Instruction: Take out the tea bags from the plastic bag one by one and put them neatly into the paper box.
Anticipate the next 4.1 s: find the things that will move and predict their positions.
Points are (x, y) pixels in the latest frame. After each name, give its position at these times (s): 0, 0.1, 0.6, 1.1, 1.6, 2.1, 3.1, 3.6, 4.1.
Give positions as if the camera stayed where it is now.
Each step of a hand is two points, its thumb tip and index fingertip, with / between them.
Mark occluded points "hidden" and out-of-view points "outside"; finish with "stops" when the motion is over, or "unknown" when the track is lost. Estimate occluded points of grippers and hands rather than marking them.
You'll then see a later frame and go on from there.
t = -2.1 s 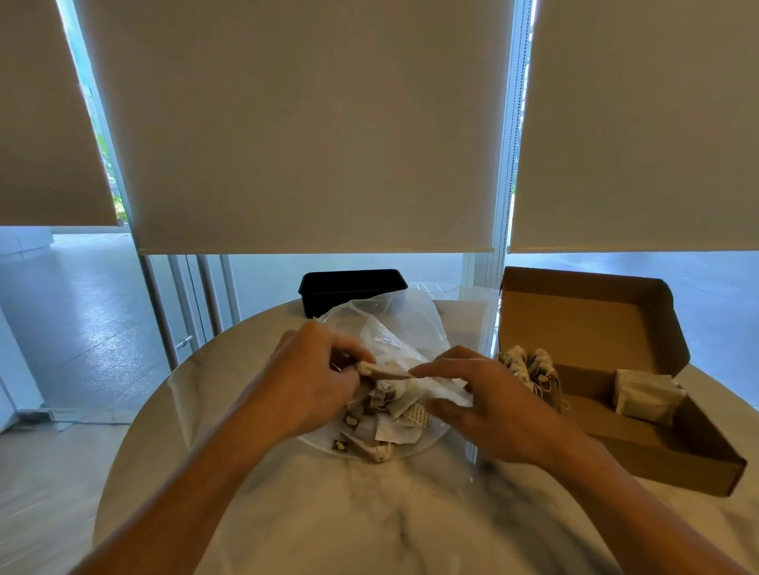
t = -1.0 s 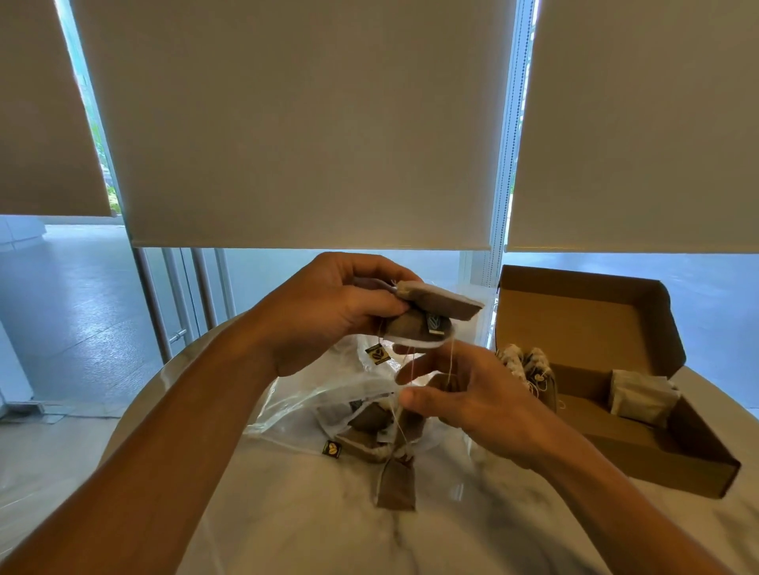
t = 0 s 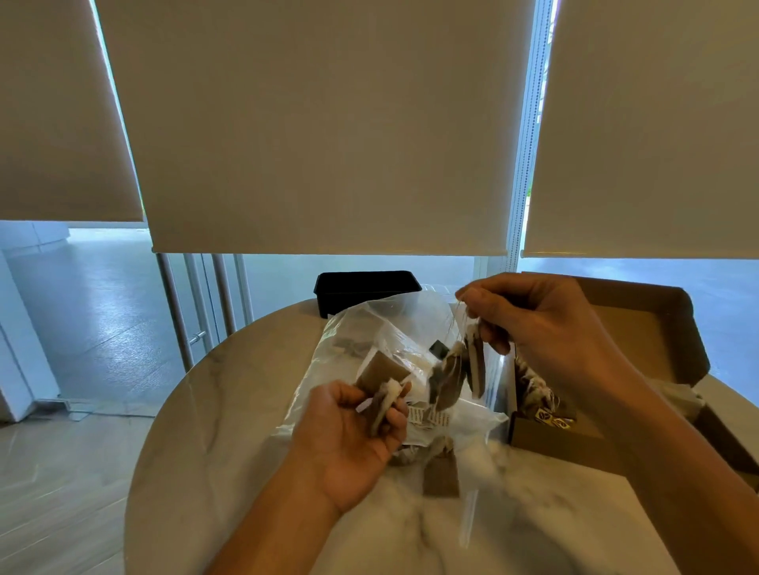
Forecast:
bunch of tea bags: (409, 385) (410, 383) (427, 364) (401, 390) (375, 385) (379, 327) (424, 401) (389, 367) (390, 364)
brown tea bag with tag: (440, 472) (454, 461) (442, 474) (442, 474) (442, 474) (446, 479) (475, 378) (427, 330) (426, 325)
left hand: (372, 393)/(409, 381) (370, 388)/(414, 387) (420, 425)/(429, 416) (372, 348)/(436, 359) (401, 363)/(396, 348) (414, 304)/(399, 297) (463, 387)/(465, 378) (420, 342)/(419, 336) (419, 339)/(421, 335)
right hand: (474, 291)/(453, 296) (465, 267)/(445, 275) (446, 204)/(434, 209) (415, 288)/(405, 291) (424, 332)/(410, 332) (417, 456)/(424, 426) (485, 365)/(476, 344) (487, 413)/(475, 413) (432, 406)/(425, 400)

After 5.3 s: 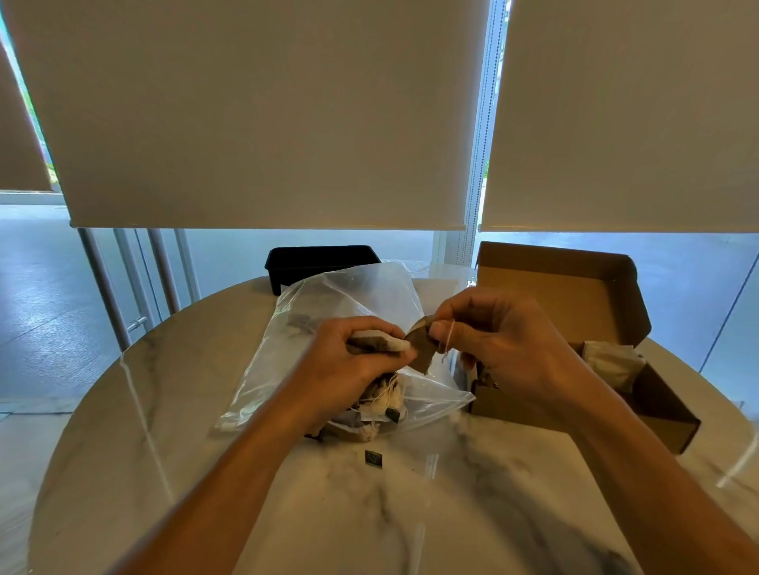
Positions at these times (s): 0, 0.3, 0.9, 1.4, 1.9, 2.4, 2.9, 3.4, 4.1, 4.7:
bunch of tea bags: (377, 373) (379, 377) (372, 369) (372, 370) (378, 374) (377, 382) (368, 373) (352, 351) (368, 365) (326, 341)
brown tea bag with tag: (423, 343) (426, 344) (531, 366) (525, 371) stops
brown tea bag with tag: hidden hidden hidden hidden (380, 343) (390, 337) (439, 309) (392, 289) (411, 307) (358, 279)
left hand: (415, 349)/(415, 337) (416, 351)/(420, 346) (404, 346)/(405, 337) (406, 348)/(408, 338) (413, 356)/(415, 345) (423, 368)/(416, 336) (411, 341)/(411, 323) (380, 301)/(385, 304) (405, 316)/(408, 316) (345, 285)/(348, 287)
right hand: (431, 327)/(424, 323) (429, 317)/(422, 303) (528, 348)/(523, 342) (513, 354)/(506, 342) (534, 310)/(519, 289) (408, 319)/(397, 316) (466, 287)/(445, 285) (436, 345)/(415, 344) (396, 349)/(392, 347) (463, 319)/(459, 333)

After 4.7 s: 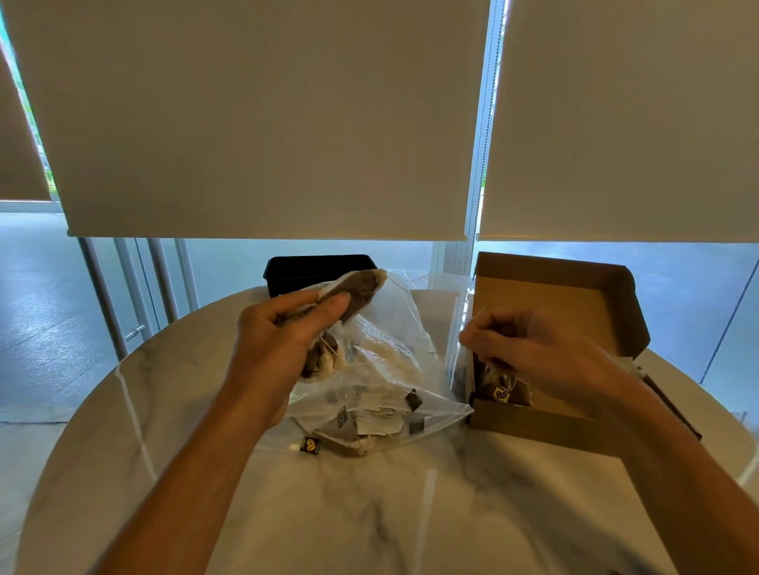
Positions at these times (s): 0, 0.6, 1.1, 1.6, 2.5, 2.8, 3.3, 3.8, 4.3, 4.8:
bunch of tea bags: (323, 353) (321, 360) (320, 368) (317, 373) (302, 362) (341, 383) (373, 408) (347, 387) stops
brown tea bag with tag: (355, 290) (356, 304) (362, 321) (355, 326) (329, 299) (382, 320) (417, 342) (527, 373) (527, 383) (528, 374)
left hand: (342, 297)/(345, 299) (342, 307)/(344, 302) (353, 321)/(347, 308) (346, 320)/(336, 309) (317, 304)/(318, 320) (368, 322)/(367, 319) (411, 349)/(411, 340) (379, 335)/(380, 330) stops
right hand: (460, 331)/(456, 345) (486, 295)/(480, 305) (479, 321)/(482, 335) (482, 308)/(478, 324) (500, 335)/(473, 317) (459, 343)/(442, 329) (441, 335)/(429, 328) (538, 361)/(527, 353) (532, 374)/(522, 366) (542, 354)/(533, 347)

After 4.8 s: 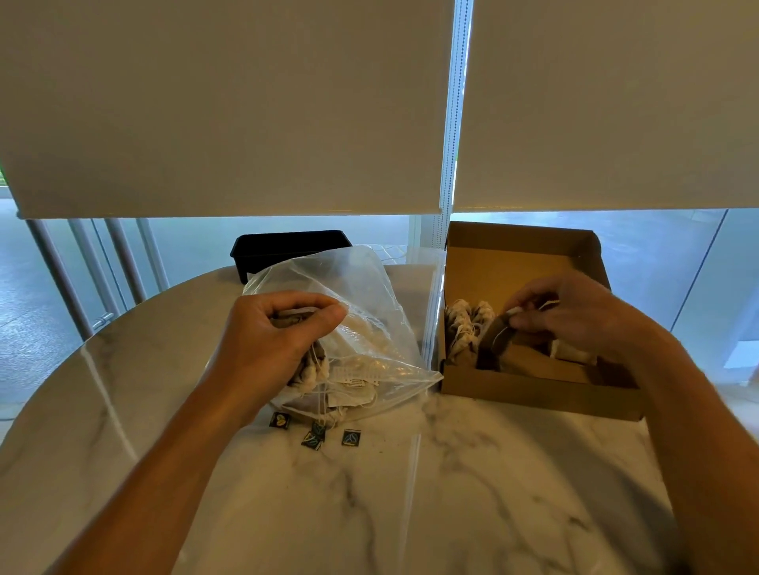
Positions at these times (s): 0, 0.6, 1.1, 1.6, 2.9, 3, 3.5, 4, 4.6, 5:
bunch of tea bags: (310, 362) (310, 362) (309, 363) (320, 369) (326, 373) (327, 375) (329, 394) (304, 381) (320, 385) (283, 345)
brown tea bag with tag: (496, 338) (522, 343) (491, 348) (490, 347) hidden hidden hidden hidden hidden hidden
brown tea bag with tag: hidden hidden hidden hidden (367, 284) (362, 283) (379, 323) (426, 277) (372, 325) (323, 278)
left hand: (341, 307)/(342, 301) (342, 306)/(342, 302) (340, 306)/(341, 301) (349, 299)/(353, 295) (352, 298)/(364, 304) (353, 297)/(367, 307) (373, 327)/(386, 325) (335, 308)/(348, 313) (366, 312)/(378, 313) (310, 272)/(324, 286)
right hand: (510, 319)/(502, 312) (537, 329)/(526, 325) (485, 337)/(471, 328) (501, 282)/(500, 272) (376, 306)/(369, 301) (367, 309)/(361, 305) (361, 306)/(350, 312) (440, 253)/(421, 254) (376, 307)/(363, 296) (373, 366)/(362, 368)

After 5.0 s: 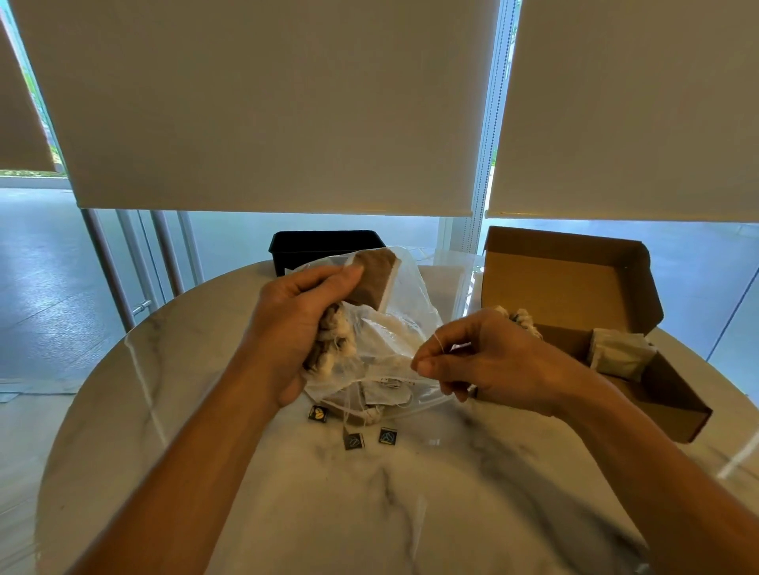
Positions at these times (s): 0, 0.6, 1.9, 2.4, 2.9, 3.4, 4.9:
bunch of tea bags: (332, 340) (328, 339) (382, 390) (369, 379) (364, 380) (364, 378) (330, 354)
brown tea bag with tag: (374, 277) (364, 277) (446, 333) (546, 353) (532, 362) stops
left hand: (361, 270)/(373, 285) (350, 269)/(360, 273) (422, 335)/(428, 336) (403, 318)/(408, 324) (401, 318)/(403, 326) (388, 303)/(399, 320) (361, 278)/(366, 279)
right hand: (415, 366)/(405, 368) (472, 307)/(469, 310) (456, 310)/(452, 302) (553, 341)/(545, 329) (530, 354)/(524, 346) (540, 317)/(533, 299) (468, 336)/(462, 343)

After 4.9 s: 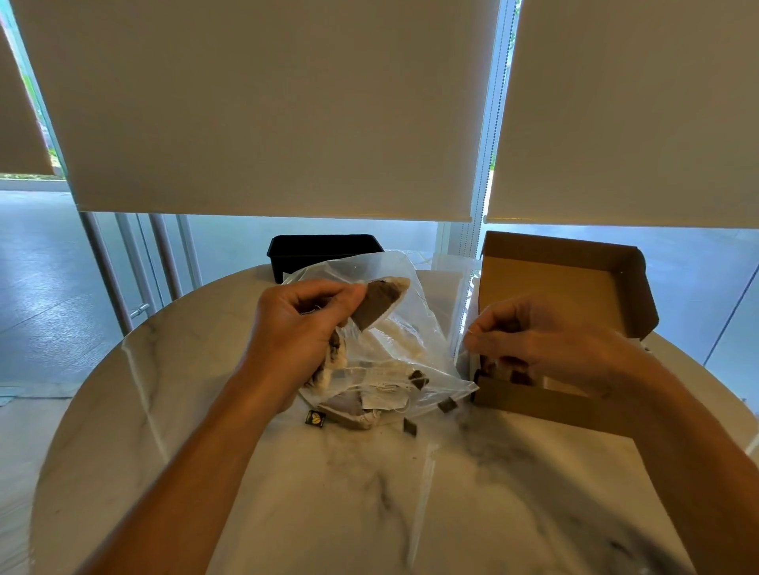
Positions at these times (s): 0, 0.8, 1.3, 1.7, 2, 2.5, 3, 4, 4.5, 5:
bunch of tea bags: (327, 359) (326, 361) (357, 393) (367, 397) (367, 398) (365, 397) (364, 398) (377, 378) (351, 402) (334, 378)
brown tea bag with tag: (377, 301) (374, 303) (414, 323) (492, 303) (573, 315) (559, 341) (546, 341) hidden hidden hidden
brown tea bag with tag: hidden hidden hidden hidden hidden hidden hidden hidden (419, 337) (385, 294)
left hand: (359, 284)/(363, 285) (354, 286)/(359, 289) (394, 312)/(400, 316) (412, 325)/(416, 328) (410, 327)/(414, 330) (410, 330)/(416, 331) (409, 330)/(415, 331) (389, 304)/(396, 296) (411, 335)/(416, 329) (376, 292)/(379, 291)
right hand: (464, 341)/(458, 348) (506, 311)/(509, 315) (457, 308)/(443, 299) (505, 282)/(502, 259) (580, 297)/(571, 287) (561, 325)/(552, 321) (551, 323)/(535, 320) (411, 344)/(403, 339) (425, 325)/(417, 319) (444, 349)/(436, 357)

